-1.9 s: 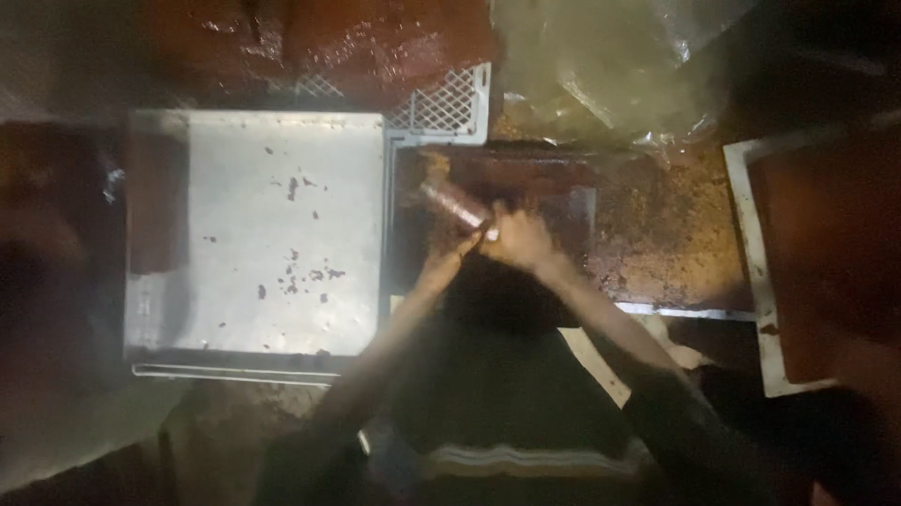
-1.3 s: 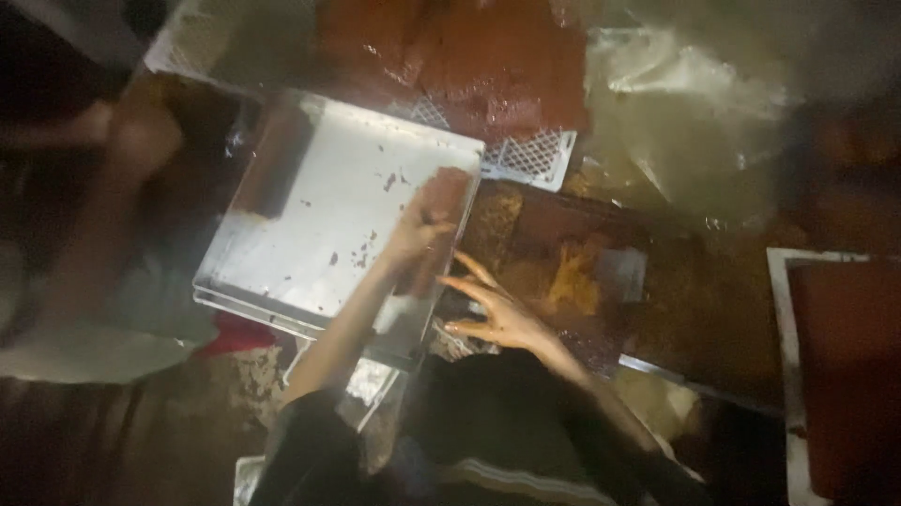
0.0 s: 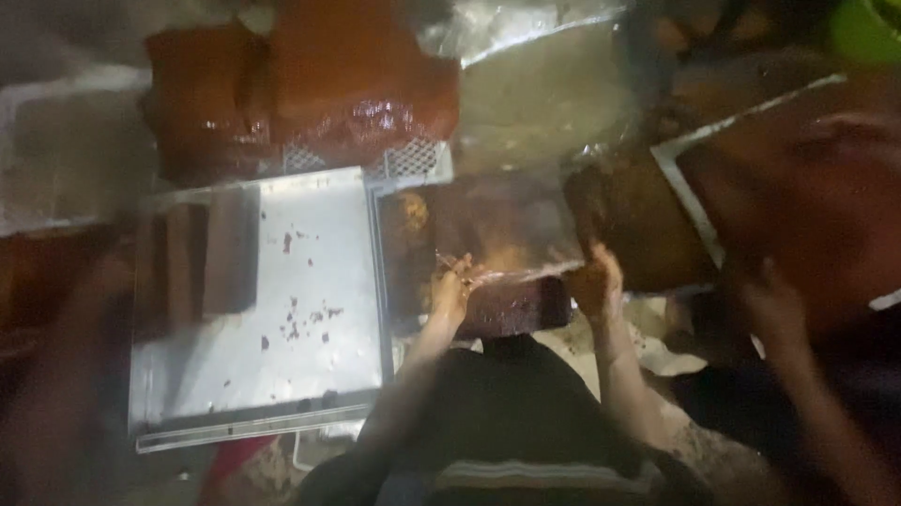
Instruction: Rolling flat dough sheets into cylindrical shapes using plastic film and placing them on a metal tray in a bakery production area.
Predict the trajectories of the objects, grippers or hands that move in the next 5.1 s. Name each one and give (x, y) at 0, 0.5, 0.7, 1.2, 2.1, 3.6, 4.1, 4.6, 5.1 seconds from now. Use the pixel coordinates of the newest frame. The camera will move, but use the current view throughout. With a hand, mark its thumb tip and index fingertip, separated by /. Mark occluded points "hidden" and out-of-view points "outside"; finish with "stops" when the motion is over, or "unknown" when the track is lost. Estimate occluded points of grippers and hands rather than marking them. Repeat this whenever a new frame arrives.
reddish-brown dough sheet: hidden hidden hidden (405, 92) (489, 234) (487, 216) (489, 208) (489, 195) (506, 192)
clear plastic film sheet: (507, 239) (501, 240) (499, 240) (496, 263) (496, 263) (499, 241) (503, 238) (495, 160) (503, 181)
left hand: (465, 262)/(461, 258) (464, 312)/(457, 315) (443, 310)/(437, 304) (411, 100)/(403, 124) (461, 252)/(438, 238) (467, 260)/(459, 261) (500, 271)/(508, 253) (506, 213)/(509, 190) (520, 202)/(509, 183)
right hand: (599, 254)/(577, 253) (532, 260)/(557, 219) (481, 248)/(490, 218) (470, 237)/(471, 211) (524, 278)/(552, 225) (487, 250)/(507, 248) (494, 225)/(508, 230) (463, 111)/(494, 120) (483, 242)/(496, 216)

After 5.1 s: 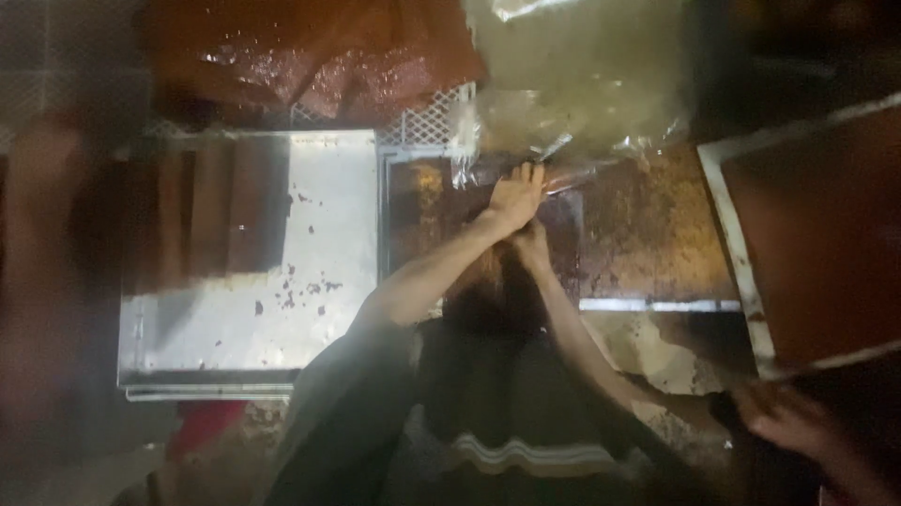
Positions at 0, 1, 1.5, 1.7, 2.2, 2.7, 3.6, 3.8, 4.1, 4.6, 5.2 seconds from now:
reddish-brown dough sheet: (532, 181) (517, 256) (499, 216) (459, 197) (365, 232) (302, 206) (294, 214) stops
clear plastic film sheet: (528, 157) (503, 206) (503, 227) hidden hidden hidden hidden hidden hidden hidden hidden
left hand: (545, 192)/(537, 169) (486, 274)/(475, 264) (492, 209)/(486, 205) (492, 234)/(475, 229) (391, 232)/(342, 185) (327, 204)/(300, 179) (519, 115)/(479, 122) (526, 99)/(503, 105) (542, 53)/(535, 62) (521, 45)/(500, 79) (502, 108)/(492, 88)
right hand: (499, 230)/(517, 202) (532, 272)/(534, 242) (511, 229)/(506, 209) (497, 241)/(508, 214) (380, 331)/(383, 267) (566, 94)/(594, 61) (558, 155)/(551, 147) (621, 111)/(624, 109) (783, 27)/(781, 2) (590, 139)/(583, 136) (591, 80)/(604, 35)

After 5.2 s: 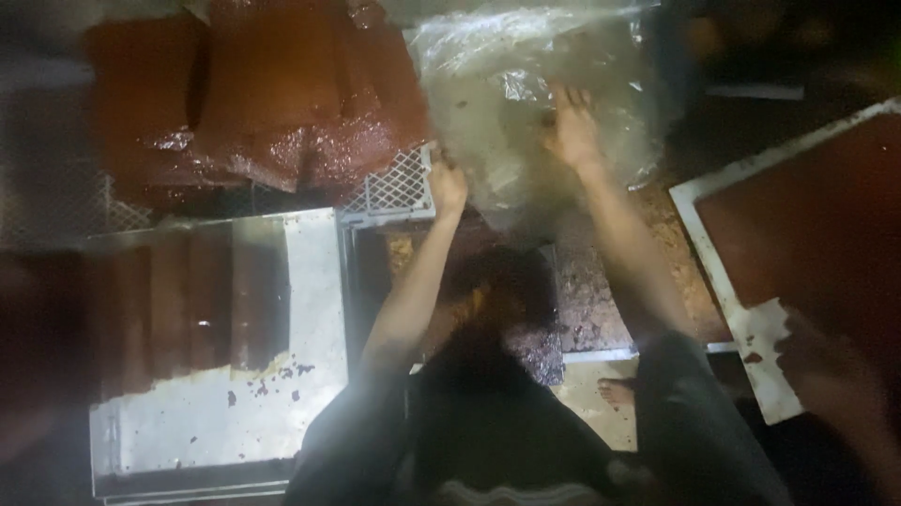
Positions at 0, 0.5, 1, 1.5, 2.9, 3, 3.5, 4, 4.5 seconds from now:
clear plastic film sheet: (528, 148) (516, 174) (499, 242) (508, 240) (504, 272) (498, 262) (490, 255) (482, 263) (481, 282)
left hand: (456, 164)/(444, 144) (447, 138)/(455, 147) (388, 217)/(421, 190) (435, 278)/(433, 266) (454, 293)/(465, 279) (445, 281)/(453, 271) (432, 265)/(414, 257) (432, 223)/(429, 204) (152, 90)/(153, 96)
right hand: (537, 137)/(545, 93) (500, 191)/(502, 200) (539, 292)/(527, 291) (564, 254)/(624, 251) (527, 313)/(537, 264) (534, 304)/(547, 269) (538, 284)/(559, 260) (490, 252)/(517, 224) (480, 256)/(505, 222)

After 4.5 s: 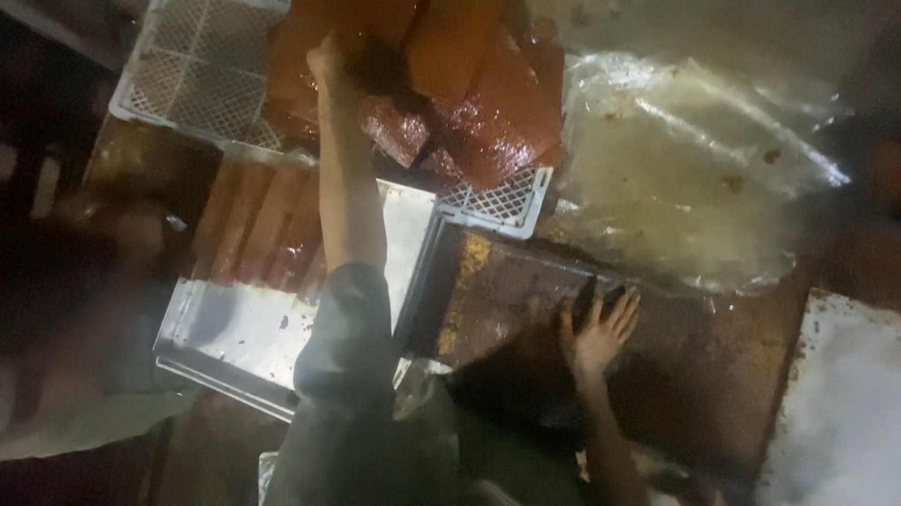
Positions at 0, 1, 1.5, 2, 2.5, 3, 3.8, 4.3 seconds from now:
reddish-brown dough sheet: (352, 35) (461, 217) (559, 331) (556, 330) (563, 319) (563, 297) (566, 292) (582, 286)
clear plastic film sheet: (542, 316) (542, 316) (542, 316) (548, 335) (555, 325) (559, 297) (570, 285) (607, 246)
left hand: (337, 44)/(335, 49) (349, 316)/(371, 251) (504, 326)/(484, 298) (483, 407)/(486, 372) (485, 365)/(479, 352) (505, 325)/(490, 308) (556, 329)/(562, 322) (589, 299)/(604, 283)
right hand: (564, 305)/(602, 283) (605, 329)/(540, 290) (594, 380)/(633, 351) (550, 388)/(618, 349) (535, 390)/(541, 394) (546, 320)/(565, 321) (558, 283)/(577, 299) (660, 268)/(663, 278)

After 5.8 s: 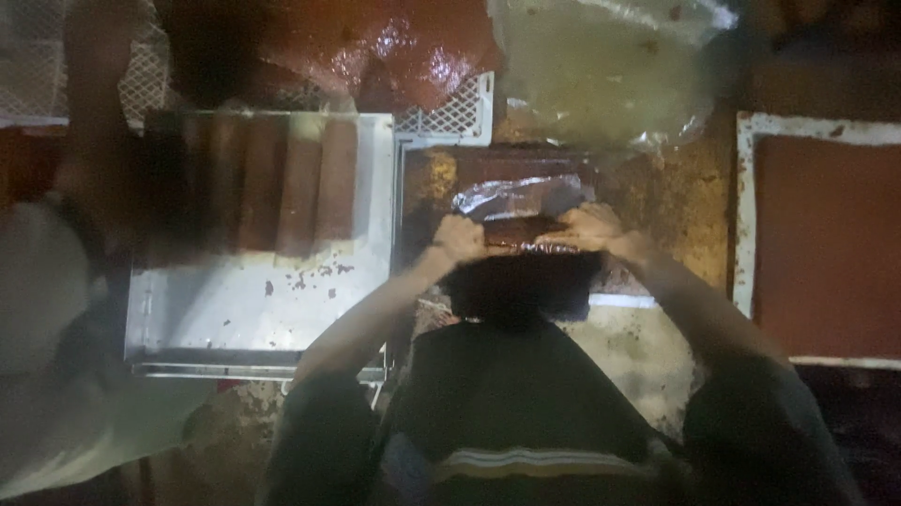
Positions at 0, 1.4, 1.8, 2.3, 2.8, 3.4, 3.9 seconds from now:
reddish-brown dough sheet: (521, 238) (365, 174) (377, 179) (380, 166) (372, 194) stops
clear plastic film sheet: hidden hidden hidden (592, 56) (601, 66) (558, 157) (504, 228)
left hand: (507, 259)/(479, 250) (389, 190)/(372, 160) (389, 173)/(388, 168) (394, 174)/(391, 161) (560, 165)/(565, 143) (504, 186)/(494, 187) (452, 249)/(420, 223)
right hand: (545, 242)/(563, 234) (407, 270)/(400, 233) (582, 101)/(612, 77) (633, 43)/(644, 21) (618, 71)/(618, 51) (584, 225)/(595, 184) (544, 267)/(544, 255)

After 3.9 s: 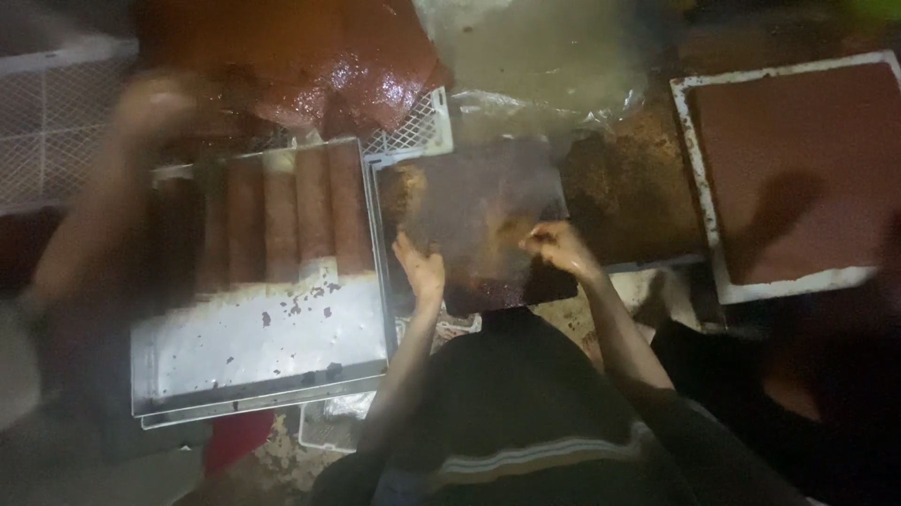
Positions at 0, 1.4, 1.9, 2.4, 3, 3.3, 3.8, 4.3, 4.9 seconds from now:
reddish-brown dough sheet: hidden hidden hidden hidden hidden hidden hidden (368, 60) (430, 49)
clear plastic film sheet: (481, 218) (510, 106) (424, 35) (471, 173) (498, 208) (498, 208) (493, 215) (498, 239) (498, 239)
left hand: (436, 247)/(401, 228) (482, 14)/(447, 31) outside outside/(380, 4) (451, 245)/(450, 242) (457, 255)/(450, 250) (462, 201)/(443, 184) (373, 106)/(353, 121) (404, 54)/(399, 43)
right hand: (527, 247)/(525, 237) (531, 24)/(551, 53) (630, 8)/(685, 5) (476, 127)/(475, 112) (544, 204)/(549, 204) (510, 215)/(520, 201) (480, 188)/(505, 160) (506, 196)/(503, 174) (515, 189)/(508, 173)

